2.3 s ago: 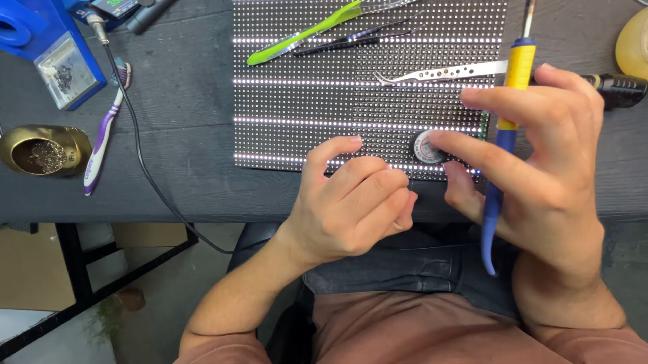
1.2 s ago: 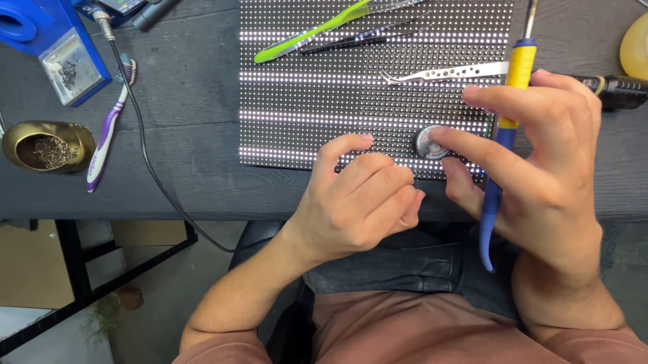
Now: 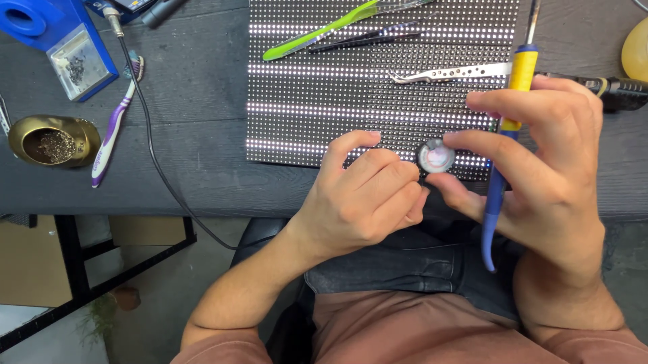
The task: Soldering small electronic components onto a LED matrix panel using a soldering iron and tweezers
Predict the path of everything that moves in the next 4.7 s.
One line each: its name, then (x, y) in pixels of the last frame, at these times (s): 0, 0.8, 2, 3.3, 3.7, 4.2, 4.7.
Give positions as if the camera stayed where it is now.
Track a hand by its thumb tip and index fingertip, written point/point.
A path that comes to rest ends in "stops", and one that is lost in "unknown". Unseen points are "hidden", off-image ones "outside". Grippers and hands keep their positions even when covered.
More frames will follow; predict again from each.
blue and yellow soldering iron: (509, 134) (506, 137) (500, 137) (506, 138) (540, 144) (373, 283) (135, 310)
left hand: (422, 186)/(403, 198) (426, 188)/(406, 203) (420, 183)/(404, 204) (397, 188)/(383, 193) (399, 179)/(394, 167) (382, 315)/(384, 294) (164, 323)/(120, 319)
right hand: (432, 169)/(452, 140) (430, 173)/(462, 152) (428, 181)/(457, 156) (444, 174)/(449, 138) (463, 197)/(486, 126) (378, 314)/(416, 312) (279, 19)/outside

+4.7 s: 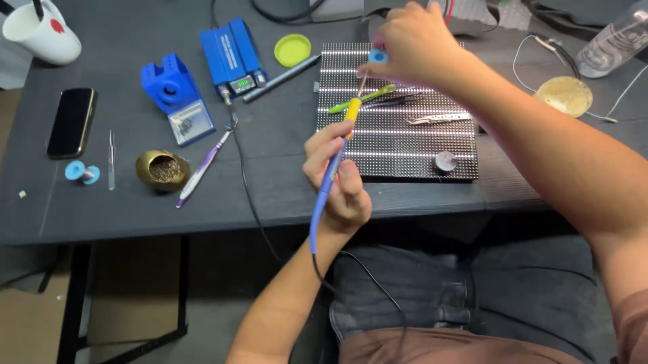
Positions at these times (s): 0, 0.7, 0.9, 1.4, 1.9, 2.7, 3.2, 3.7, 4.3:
blue and yellow soldering iron: (341, 147) (384, 144) (384, 139) (386, 132) (391, 134) (393, 123) (389, 136) (382, 133) (398, 137)
light blue solder spool: (378, 61) (519, 138) (491, 160) (473, 151) (468, 149) (470, 162) (467, 162) (461, 160) (459, 165)
left hand: (346, 164)/(337, 146) (365, 143)/(371, 142) (371, 135)/(373, 137) (378, 129)/(375, 132) (382, 129)/(379, 133) (383, 128)/(377, 113) (379, 135)/(375, 129) (374, 132)/(366, 121) (396, 142)/(392, 132)
right hand: (359, 74)/(387, 59) (524, 155)/(529, 142) (469, 176)/(486, 165) (463, 166)/(465, 163) (458, 166)/(459, 165) (453, 179)/(467, 181) (451, 176)/(467, 178) (450, 179)/(470, 179) (449, 184)/(468, 184)

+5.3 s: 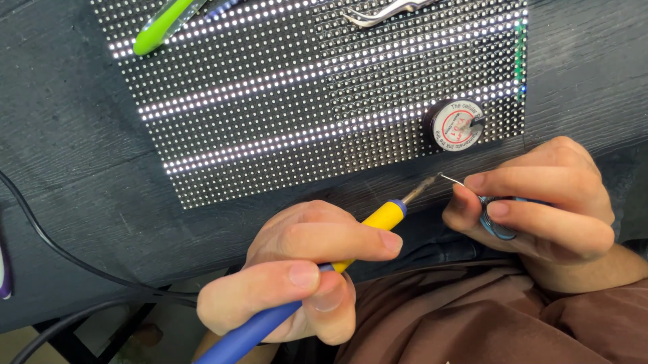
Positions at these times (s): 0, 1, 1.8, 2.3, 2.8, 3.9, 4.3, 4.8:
blue and yellow soldering iron: (322, 271) (326, 279) outside outside outside (341, 261) (346, 251) (348, 253)
light blue solder spool: (498, 219) (536, 233) outside stops
black tweezers: (223, 9) (223, 9) (223, 9) outside hidden (616, 134) (601, 131) (594, 132)
left hand: (326, 281)/(297, 279) (333, 291)/(307, 284) (329, 348)/(301, 346) (338, 362)/outside (342, 349)/(315, 343) (341, 266)/(318, 252) (343, 263)/(321, 247) (342, 267)/(322, 259)
right hand: (457, 189)/(506, 208) (497, 205)/(553, 217) unknown

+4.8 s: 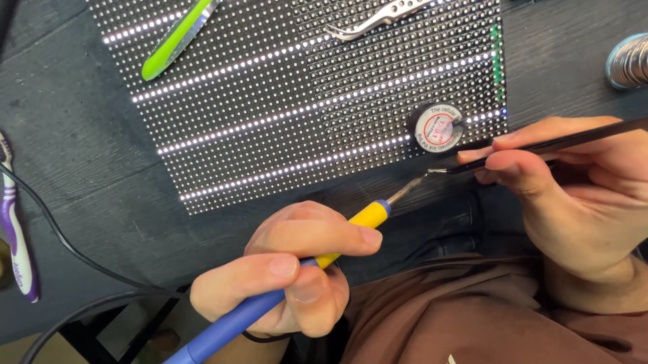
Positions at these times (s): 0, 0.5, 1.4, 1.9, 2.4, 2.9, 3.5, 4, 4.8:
blue and yellow soldering iron: (305, 266) (302, 265) (312, 263) (314, 266) (321, 268) (318, 271) (318, 272) (318, 274) (316, 279)
black tweezers: (547, 147) (547, 147) (575, 114) (564, 120) (570, 122) (577, 118) (582, 116) (584, 115) (590, 116)
left hand: (301, 277)/(281, 272) (303, 271)/(277, 266) (299, 278)/(283, 267) (304, 281)/(282, 270) (307, 283)/(291, 272) (304, 285)/(287, 278) (305, 286)/(288, 277) (304, 285)/(287, 278) (305, 290)/(287, 283)
right hand: (502, 148)/(500, 147) (499, 148)/(500, 147) (526, 124)/(564, 98) (520, 126)/(556, 105) (518, 129)/(555, 112) (520, 128)/(556, 109) (520, 124)/(559, 107) stops

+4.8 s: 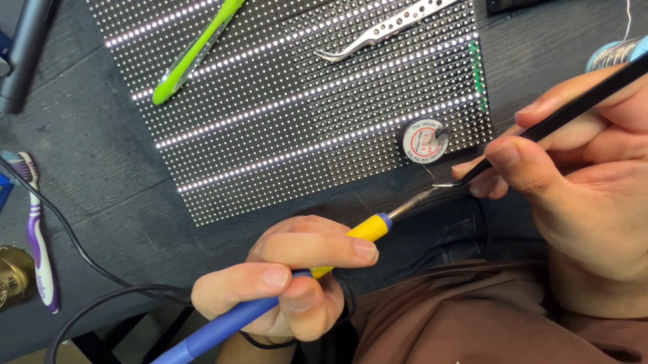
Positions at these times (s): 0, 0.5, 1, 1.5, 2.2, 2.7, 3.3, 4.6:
blue and yellow soldering iron: (301, 275) (301, 275) (301, 275) (298, 279) (301, 282) (301, 282) (299, 285) outside
left hand: (292, 286)/(274, 278) (292, 284)/(273, 276) (296, 283)/(271, 279) (288, 289)/(269, 279) (295, 294)/(272, 283) (295, 292)/(272, 285) (294, 296)/(270, 285) (282, 339)/(251, 340)

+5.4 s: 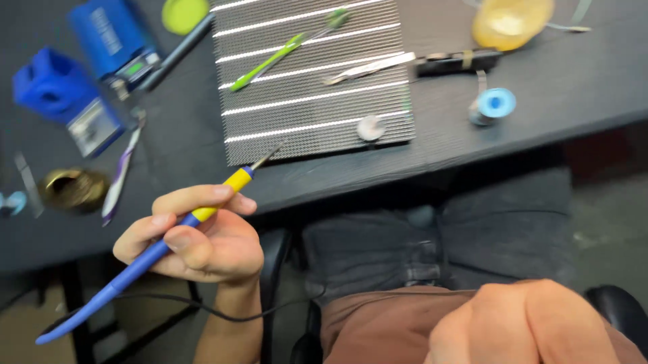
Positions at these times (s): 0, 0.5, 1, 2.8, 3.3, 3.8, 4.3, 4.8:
blue and yellow soldering iron: (188, 221) outside outside hidden (54, 258) (235, 234) (487, 200) (524, 151)
black tweezers: hidden hidden hidden hidden (48, 194) (129, 187) (478, 262) (530, 212)
left hand: (170, 224)/(163, 217) outside outside unknown

